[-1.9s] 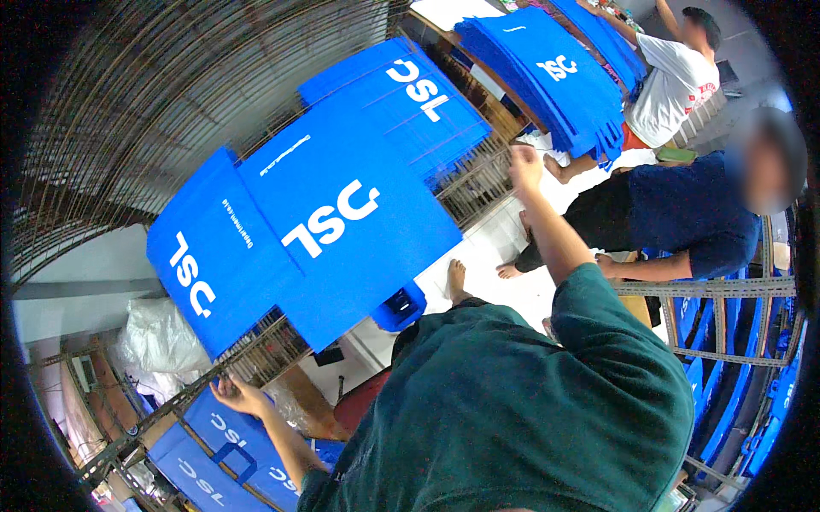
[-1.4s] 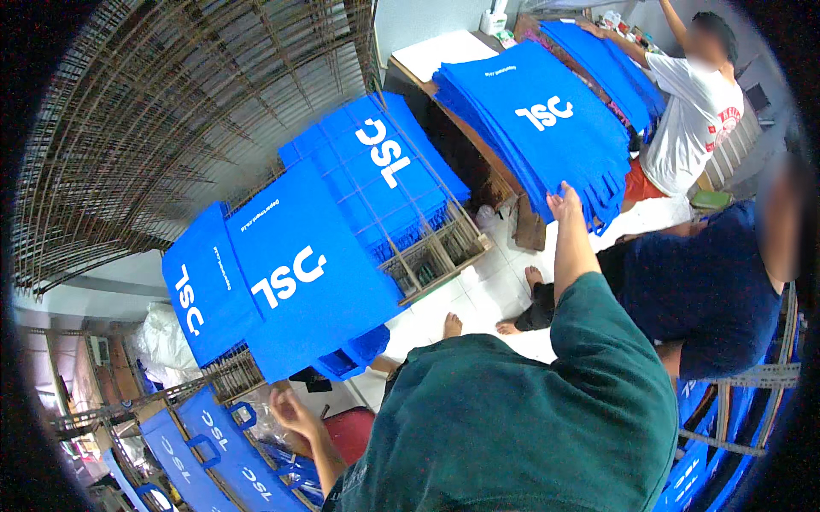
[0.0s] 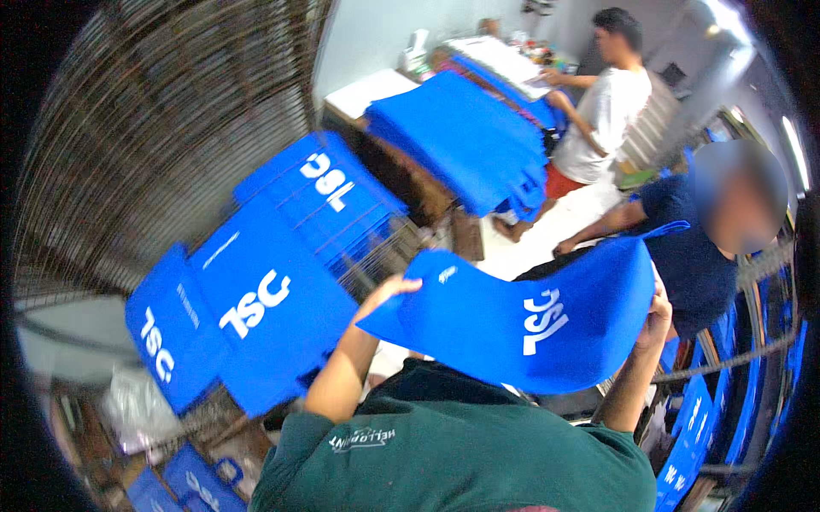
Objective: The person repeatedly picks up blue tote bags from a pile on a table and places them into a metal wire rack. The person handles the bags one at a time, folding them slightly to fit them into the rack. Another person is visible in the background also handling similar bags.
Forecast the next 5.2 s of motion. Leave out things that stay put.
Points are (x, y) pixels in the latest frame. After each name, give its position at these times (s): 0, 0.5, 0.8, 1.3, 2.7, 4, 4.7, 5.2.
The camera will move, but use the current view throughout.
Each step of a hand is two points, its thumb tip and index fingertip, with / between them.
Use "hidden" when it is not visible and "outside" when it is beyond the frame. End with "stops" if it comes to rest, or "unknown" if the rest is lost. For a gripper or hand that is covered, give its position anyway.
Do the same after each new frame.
blue DSL tote bag: (519, 320) (312, 253) (284, 214) (316, 202) (315, 200) stops
blue DSL tote bag: hidden hidden hidden hidden (491, 66) (511, 137) (576, 269) (585, 276)
metal wire rack shelf: hidden hidden hidden hidden hidden (139, 112) (267, 289) (270, 298)
left hand: (419, 284)/(431, 278) (196, 293)/(181, 240) (237, 294)/(220, 277) (276, 272)/(258, 267) (276, 268)/(272, 263) (63, 110)/(80, 109) (241, 331)/(251, 329) (290, 340)/(296, 340)
right hand: (645, 304)/(635, 256) (472, 186)/(449, 154) (394, 192)/(379, 176) (408, 191)/(402, 189) (405, 184)/(401, 173) (557, 144)/(556, 142) (651, 257)/(646, 257) (666, 252)/(655, 242)

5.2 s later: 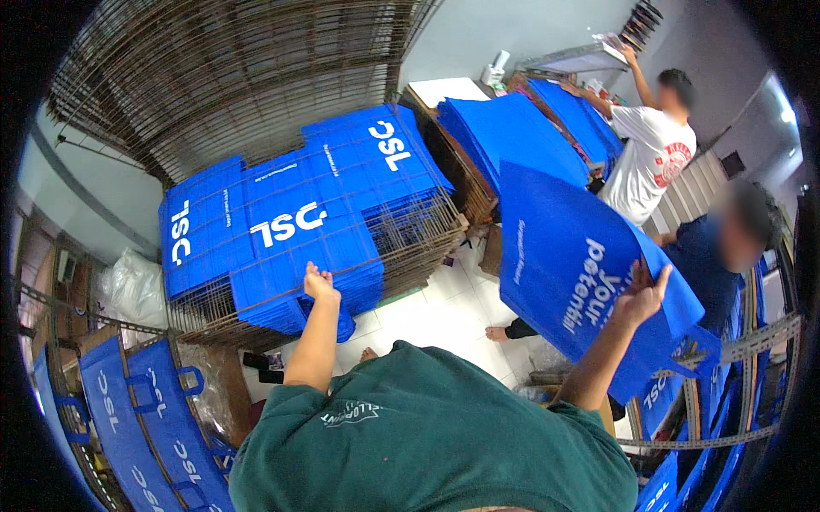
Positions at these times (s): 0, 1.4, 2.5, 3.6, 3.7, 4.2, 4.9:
blue DSL tote bag: (589, 275) (292, 211) (292, 228) stops
blue DSL tote bag: hidden hidden hidden (560, 106) (560, 106) (560, 106) (533, 137)
left hand: (310, 262)/(315, 266) (234, 257)/(220, 245) (234, 271)/(230, 266) (255, 272)/(239, 272) (266, 257)/(248, 252) (336, 257)/(315, 248) (421, 244)/(411, 245)
right hand: (667, 267)/(659, 258) (385, 233)/(386, 213) (383, 251)/(380, 240) (479, 283)/(484, 279) (494, 291)/(497, 289) (574, 206)/(558, 213) (557, 172)/(558, 167)

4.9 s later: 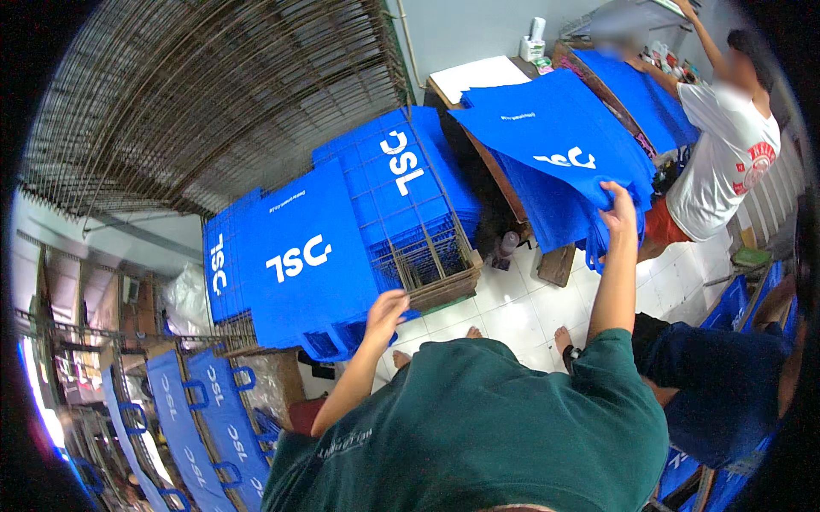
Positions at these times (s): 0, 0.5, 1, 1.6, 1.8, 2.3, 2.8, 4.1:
blue DSL tote bag: (557, 147) (554, 325) (399, 347) (311, 176) (349, 173) (387, 174) stops
left hand: (406, 300)/(404, 295) (472, 261)/(493, 257) (334, 241)/(349, 234) (231, 242)/(224, 217) (285, 241)/(281, 223) (324, 231)/(321, 215) (331, 229)/(331, 218) (330, 228)/(329, 217)
right hand: (602, 186)/(605, 177) (701, 348)/(718, 274) (667, 347)/(685, 262) (470, 182)/(467, 145) (465, 199)/(459, 175) (491, 186)/(492, 171) (495, 175)/(494, 159) (490, 176)/(490, 162)

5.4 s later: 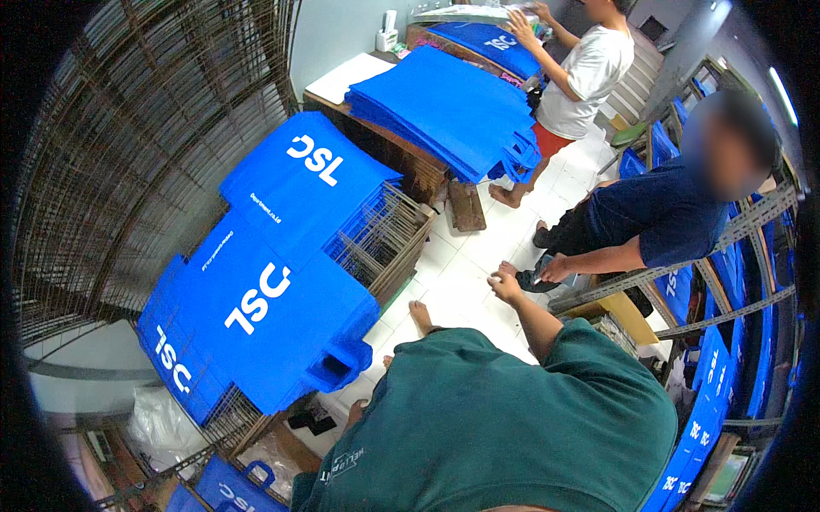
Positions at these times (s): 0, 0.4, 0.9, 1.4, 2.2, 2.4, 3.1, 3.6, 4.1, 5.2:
blue DSL tote bag: (489, 45) (489, 45) (489, 45) (492, 96) (669, 276) (669, 303) (244, 179) (199, 433) (135, 388) (182, 348)
left hand: (369, 401)/(366, 395) (371, 389)/(368, 382) (385, 413)/(380, 409) (381, 407)/(375, 399) (449, 141)/(388, 43) (490, 171)/(472, 152) (165, 48)/(208, 63) unknown
right hand: (489, 279)/(493, 276) (488, 229)/(488, 230) (545, 162)/(513, 147) (513, 145)/(516, 138) (664, 128)/(619, 95) (617, 71)/(587, 32) (494, 286)/(446, 316) (355, 304)/(294, 273) (200, 322)/(183, 291) (250, 347)/(247, 342)

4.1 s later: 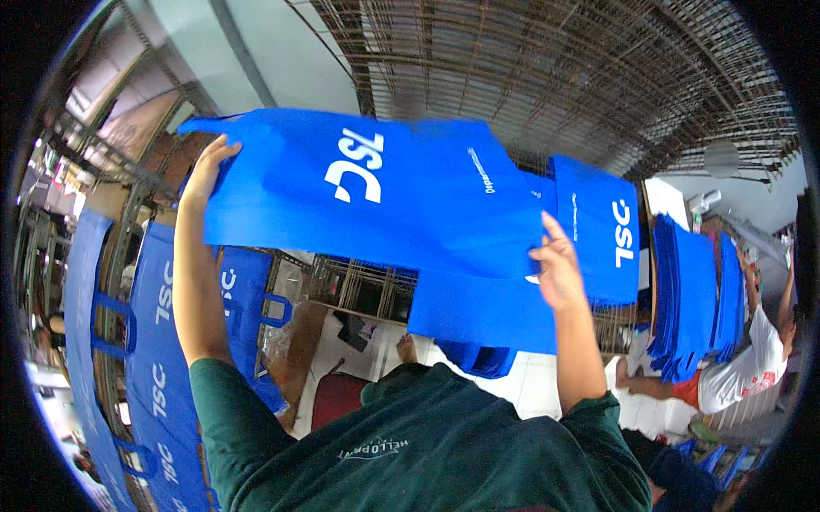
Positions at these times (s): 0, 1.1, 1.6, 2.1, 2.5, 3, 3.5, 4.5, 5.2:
blue DSL tote bag: (378, 186) (387, 191) (388, 191) (439, 202) stops
blue DSL tote bag: hidden hidden hidden hidden hidden hidden (737, 312) (697, 301) (717, 333)
metal wire rack shelf: hidden hidden hidden hidden (553, 71) (545, 178) (492, 239) stops
left hand: (237, 142)/(240, 137) (286, 196)/(291, 195) (287, 198)/(288, 198) (369, 101)/(363, 92) outside (451, 166)/(469, 167) (422, 302)/(427, 302) (476, 372)/(469, 367) (690, 328)/(687, 322)
right hand: (534, 253)/(535, 211) (453, 272)/(455, 266) (454, 272)/(456, 265) (555, 344)/(560, 340) (530, 450)/(534, 451) (520, 473)/(520, 472) (546, 456)/(547, 454) (673, 350)/(669, 358) (675, 357)/(680, 346)

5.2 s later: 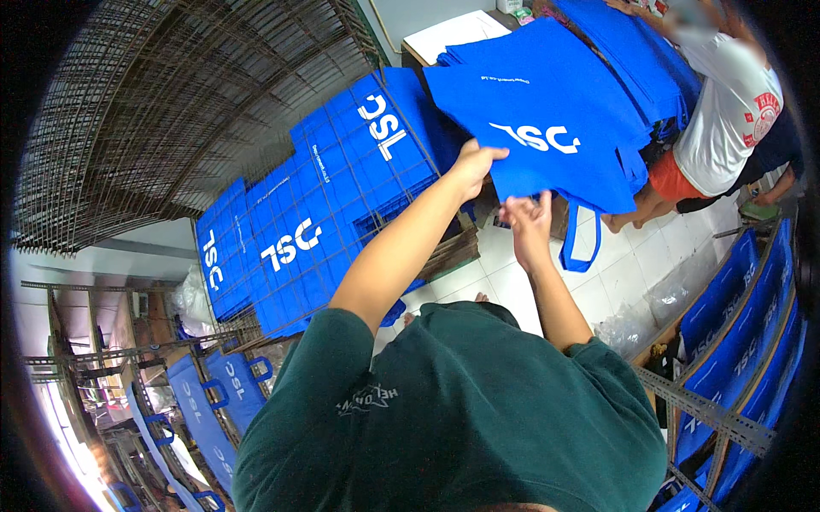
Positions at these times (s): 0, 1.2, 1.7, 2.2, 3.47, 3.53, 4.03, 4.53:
blue DSL tote bag: (532, 122) (279, 250) (275, 259) (281, 255) (287, 250) (287, 248) (295, 245) (295, 245)
left hand: (510, 146)/(511, 141) (270, 302)/(253, 290) (265, 311)/(254, 302) (265, 312)/(254, 303) (264, 311)/(255, 305) (264, 311)/(255, 305) (263, 311)/(253, 306) (250, 305)/(232, 304)
right hand: (508, 202)/(527, 177) (376, 251)/(377, 229) (378, 258)/(383, 239) (383, 257)/(390, 242) (387, 257)/(388, 245) (388, 256)/(388, 244) (388, 259)/(393, 245) (534, 220)/(541, 217)

